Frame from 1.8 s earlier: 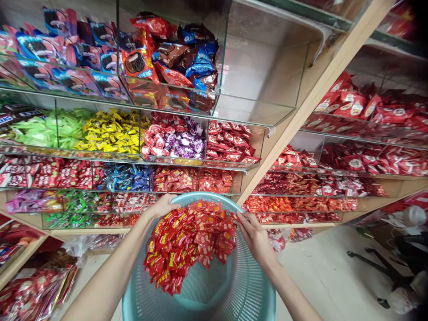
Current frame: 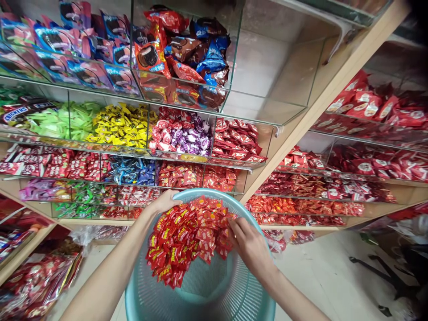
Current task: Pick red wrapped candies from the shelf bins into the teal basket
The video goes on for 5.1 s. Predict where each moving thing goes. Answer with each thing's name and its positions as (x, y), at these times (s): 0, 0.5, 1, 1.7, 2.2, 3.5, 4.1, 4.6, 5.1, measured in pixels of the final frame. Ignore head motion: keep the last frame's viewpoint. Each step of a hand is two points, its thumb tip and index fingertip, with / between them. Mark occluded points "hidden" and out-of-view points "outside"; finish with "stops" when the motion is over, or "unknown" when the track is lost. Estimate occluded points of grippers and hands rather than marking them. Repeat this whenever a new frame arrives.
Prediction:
red wrapped candy: hidden hidden hidden hidden hidden (214, 178) (235, 204) (216, 216) (220, 215)
left hand: (183, 202)/(181, 202) (183, 202)/(180, 202) (184, 202)/(181, 202) (184, 203)/(181, 202) (182, 202)/(180, 203) (171, 204)/(169, 205) (180, 202)/(179, 202) stops
right hand: (232, 230)/(227, 221) (234, 227)/(231, 224) (234, 229)/(228, 221) (226, 226)/(225, 215) (227, 227)/(224, 218) (210, 178)/(212, 180) (245, 204)/(247, 199) (221, 217)/(219, 217) (226, 214)/(223, 212)

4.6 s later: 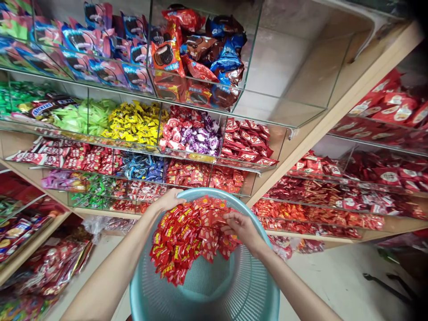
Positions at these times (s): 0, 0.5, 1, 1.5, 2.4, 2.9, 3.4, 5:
teal plastic basket: (205, 265) (202, 266) (204, 266) (203, 265) (202, 264) (203, 265) (203, 264) (196, 260)
left hand: (187, 201)/(184, 202) (184, 201)/(183, 201) (187, 201)/(185, 201) (186, 202)/(184, 201) (184, 200)/(183, 200) (186, 200)/(184, 200) (185, 201)/(184, 201) (176, 203)/(175, 204)
right hand: (227, 218)/(225, 218) (232, 215)/(229, 214) (203, 229)/(200, 227) (215, 221)/(213, 218) (234, 227)/(227, 216) (218, 226)/(219, 216) (224, 207)/(222, 202) (217, 182)/(222, 179)

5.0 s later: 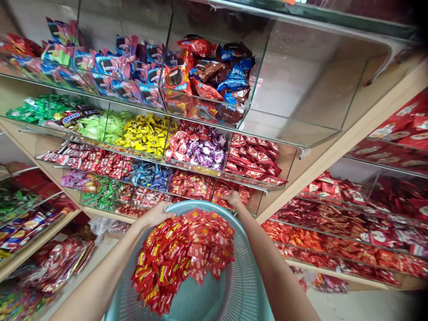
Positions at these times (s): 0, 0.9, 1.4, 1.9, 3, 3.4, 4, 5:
teal plastic basket: (190, 281) (200, 288) (198, 290) (197, 293) (198, 293) (198, 293) (197, 292) (191, 288)
red wrapped candy: (226, 193) (210, 232) (206, 251) (188, 285) (197, 284) (215, 246) (208, 233) hidden
left hand: (176, 215)/(175, 214) (187, 213)/(184, 213) (186, 214)/(182, 214) (185, 214)/(182, 214) (187, 214)/(185, 213) (188, 214)/(185, 213) (186, 214)/(184, 213) (183, 214)/(182, 214)
right hand: (221, 195)/(227, 193) (218, 241)/(222, 230) (214, 246)/(214, 251) (199, 282)/(196, 270) (203, 280)/(202, 275) (218, 254)/(214, 242) (213, 242)/(210, 238) (243, 206)/(239, 202)

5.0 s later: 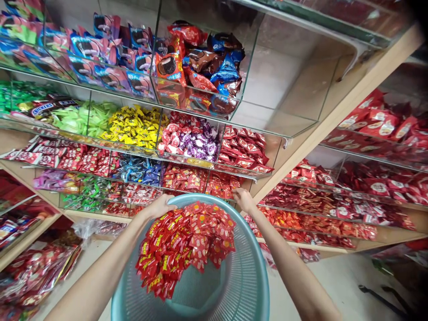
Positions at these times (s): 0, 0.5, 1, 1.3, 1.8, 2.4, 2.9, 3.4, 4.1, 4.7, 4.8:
red wrapped candy: hidden (223, 189) (227, 191) (233, 195) (227, 227) (224, 223) (211, 211) hidden hidden hidden hidden
left hand: (178, 207)/(177, 207) (175, 206)/(172, 207) (177, 206)/(175, 207) (181, 205)/(179, 205) (182, 205)/(181, 205) (182, 206)/(179, 206) (181, 206)/(178, 206) (181, 206)/(179, 206) (172, 208)/(171, 208) stops
right hand: (235, 195)/(231, 192) (221, 197)/(219, 189) (228, 192)/(230, 191) (240, 198)/(241, 197) (238, 239)/(228, 232) (231, 222)/(226, 216) (216, 209)/(212, 207) (222, 208)/(217, 203) (225, 191)/(222, 189) (214, 188)/(217, 180) (214, 188)/(217, 181)

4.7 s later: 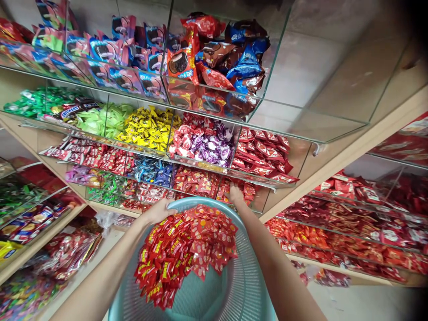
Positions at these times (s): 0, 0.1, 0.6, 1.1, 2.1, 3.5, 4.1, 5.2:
teal plastic basket: (193, 278) (192, 278) (193, 280) (195, 283) (192, 284) (191, 289) (191, 284) (190, 289)
red wrapped candy: hidden hidden (239, 192) (235, 250) (231, 246) (233, 242) (244, 256) (232, 255)
right hand: (226, 193)/(230, 185) (226, 193)/(230, 185) (238, 198)/(243, 188) (238, 260)/(236, 243) (236, 254)/(234, 241) (238, 233)/(238, 227) (257, 274)/(252, 270) (248, 265)/(239, 260)

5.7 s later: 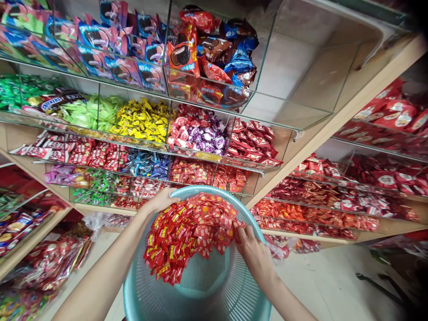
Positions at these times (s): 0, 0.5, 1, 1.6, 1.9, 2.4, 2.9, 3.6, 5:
left hand: (182, 199)/(181, 199) (182, 199)/(181, 199) (180, 199)/(178, 200) (180, 199)/(179, 199) (180, 199)/(178, 199) (179, 199)/(177, 199) (179, 199)/(177, 199) (180, 198)/(178, 199) (172, 202)/(171, 202)
right hand: (243, 239)/(239, 230) (234, 235)/(234, 222) (236, 232)/(235, 219) (233, 228)/(235, 212) (230, 229)/(232, 212) (232, 225)/(229, 210) (232, 227)/(232, 209) (226, 227)/(229, 203) (229, 188)/(234, 184)

